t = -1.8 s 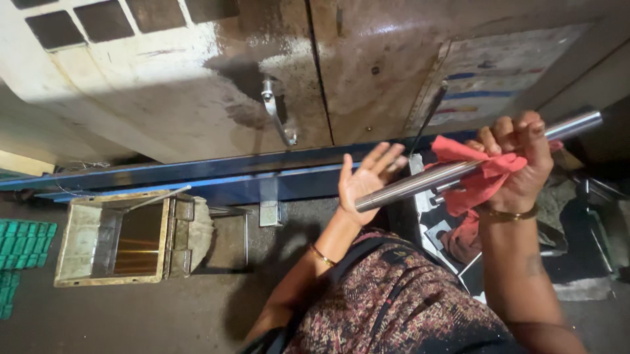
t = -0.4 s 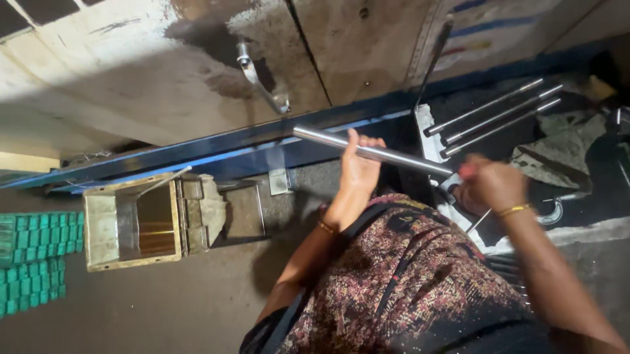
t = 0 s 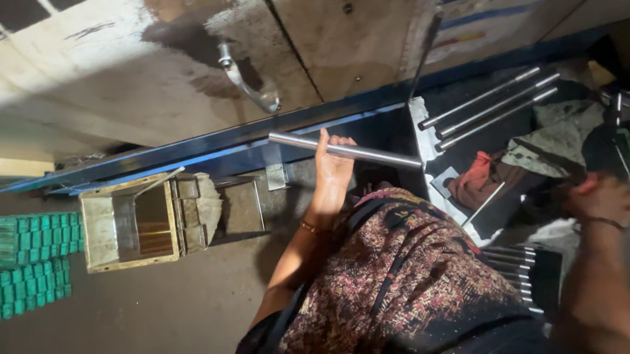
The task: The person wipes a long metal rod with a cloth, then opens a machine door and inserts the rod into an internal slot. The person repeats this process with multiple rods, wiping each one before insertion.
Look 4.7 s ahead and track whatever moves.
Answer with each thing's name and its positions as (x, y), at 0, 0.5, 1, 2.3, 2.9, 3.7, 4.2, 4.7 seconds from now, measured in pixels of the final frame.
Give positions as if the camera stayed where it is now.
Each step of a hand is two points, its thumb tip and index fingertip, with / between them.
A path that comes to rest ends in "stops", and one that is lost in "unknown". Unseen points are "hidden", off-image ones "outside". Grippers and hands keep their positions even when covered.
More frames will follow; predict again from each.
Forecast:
shiny steel tube: (345, 150) (344, 156) (352, 160) (281, 152) (283, 163) (320, 176) (333, 180) (348, 186)
red cloth: (585, 186) (544, 214) stops
thin cleaning rod with brown rag: (479, 185) (493, 181) (499, 184) (411, 184) (378, 189) (370, 208) (365, 205) (324, 202)
left hand: (320, 130)/(329, 144) (316, 136)/(326, 149) (324, 140)/(332, 153) (245, 139)/(257, 148) (250, 146)/(260, 156) (295, 153)/(299, 166) (310, 160)/(313, 175) (334, 171)/(337, 180)
right hand: (560, 186)/(590, 177) (485, 188)/(500, 185) (495, 190)/(495, 193) (500, 212)/(511, 213) (510, 212)/(499, 196) (496, 206)/(498, 201) (478, 192)/(465, 169) (336, 210)/(328, 169)

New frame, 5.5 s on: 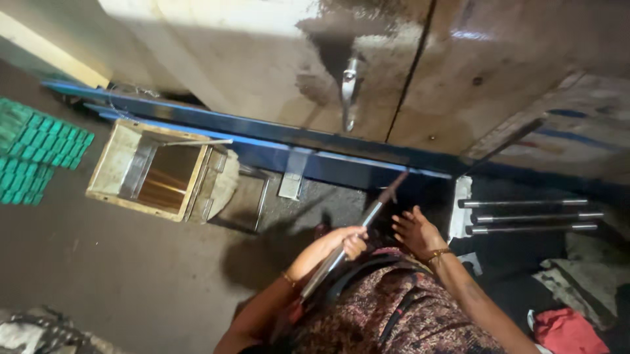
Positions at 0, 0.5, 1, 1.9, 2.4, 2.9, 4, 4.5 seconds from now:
shiny steel tube: (342, 250) (397, 256) (391, 213) (383, 208) (381, 216) (369, 207) (381, 225) (352, 215)
thin cleaning rod with brown rag: (379, 205) (532, 214) (541, 249) (551, 290) (555, 314) stops
left hand: (363, 228)/(363, 236) (423, 265)/(420, 255) (403, 226)/(402, 208) (377, 210)/(391, 206) (377, 220)/(386, 211) (344, 179)/(351, 191) (373, 202)/(380, 208) (334, 194)/(342, 199)
right hand: (418, 203)/(400, 209) (541, 196)/(514, 197) unknown

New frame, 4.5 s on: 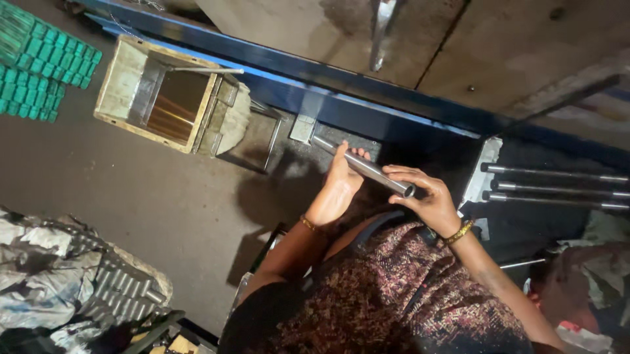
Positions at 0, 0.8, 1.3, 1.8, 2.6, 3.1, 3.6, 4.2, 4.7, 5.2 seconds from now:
shiny steel tube: (362, 166) (328, 149) (218, 109) (169, 124) (173, 126) (171, 127) (170, 124) (169, 133) hidden hidden
left hand: (343, 142)/(351, 149) (335, 132)/(331, 133) (271, 112)/(270, 107) (203, 118)/(203, 120) (197, 114)/(198, 118) (207, 118)/(197, 127) (212, 121)/(198, 128) (233, 130)/(225, 120) (225, 141)/(218, 134) (240, 157)/(234, 155)
right hand: (390, 202)/(390, 176) (374, 183)/(369, 164) (280, 133)/(278, 127) (294, 107)/(291, 105) (341, 126)/(338, 122) (329, 127)/(327, 123) (336, 132)/(335, 128) (329, 134)/(330, 129) (325, 147)/(325, 136) (366, 156)/(367, 142)

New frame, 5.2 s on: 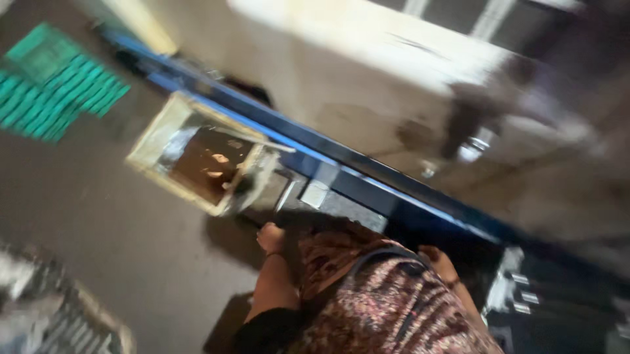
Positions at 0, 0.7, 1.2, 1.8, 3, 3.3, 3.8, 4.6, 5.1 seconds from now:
gray-green patterned cloth: hidden outside outside outside (532, 308) (535, 293) (537, 296) (596, 342) outside
left hand: (277, 223)/(270, 220) (361, 237)/(362, 229) (347, 260)/(340, 263) (370, 241)/(372, 235) (505, 283)/(523, 278) (501, 277)/(527, 291) (516, 305)/(531, 307) outside/(595, 305) (567, 344)/(573, 330)
right hand: (409, 252)/(409, 238) (557, 349)/(564, 351) outside outside (507, 298)/(549, 276) (519, 281)/(528, 270) (547, 298)/(525, 272) (543, 309)/(535, 283) (469, 321)/(470, 297)

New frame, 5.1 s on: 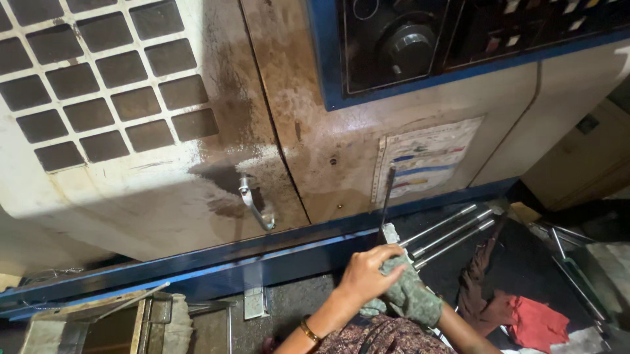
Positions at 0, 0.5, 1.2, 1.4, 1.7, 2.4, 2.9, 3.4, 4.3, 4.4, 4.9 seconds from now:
gray-green patterned cloth: (406, 290) (397, 255) (410, 252) (488, 246) (513, 289) (507, 279) stops
left hand: (403, 267)/(401, 254) (362, 232)/(380, 218) (360, 241)/(411, 252) (362, 238)/(388, 237) (300, 229)/(305, 224) (256, 205)/(250, 200) (252, 199)/(252, 201) stops
right hand: (385, 293)/(376, 273) (388, 258)/(389, 240) (415, 254)/(416, 233) (487, 244)/(509, 230) (529, 276)/(560, 277) (398, 220)/(401, 207) (267, 163)/(271, 142) (271, 125)/(268, 105) stops

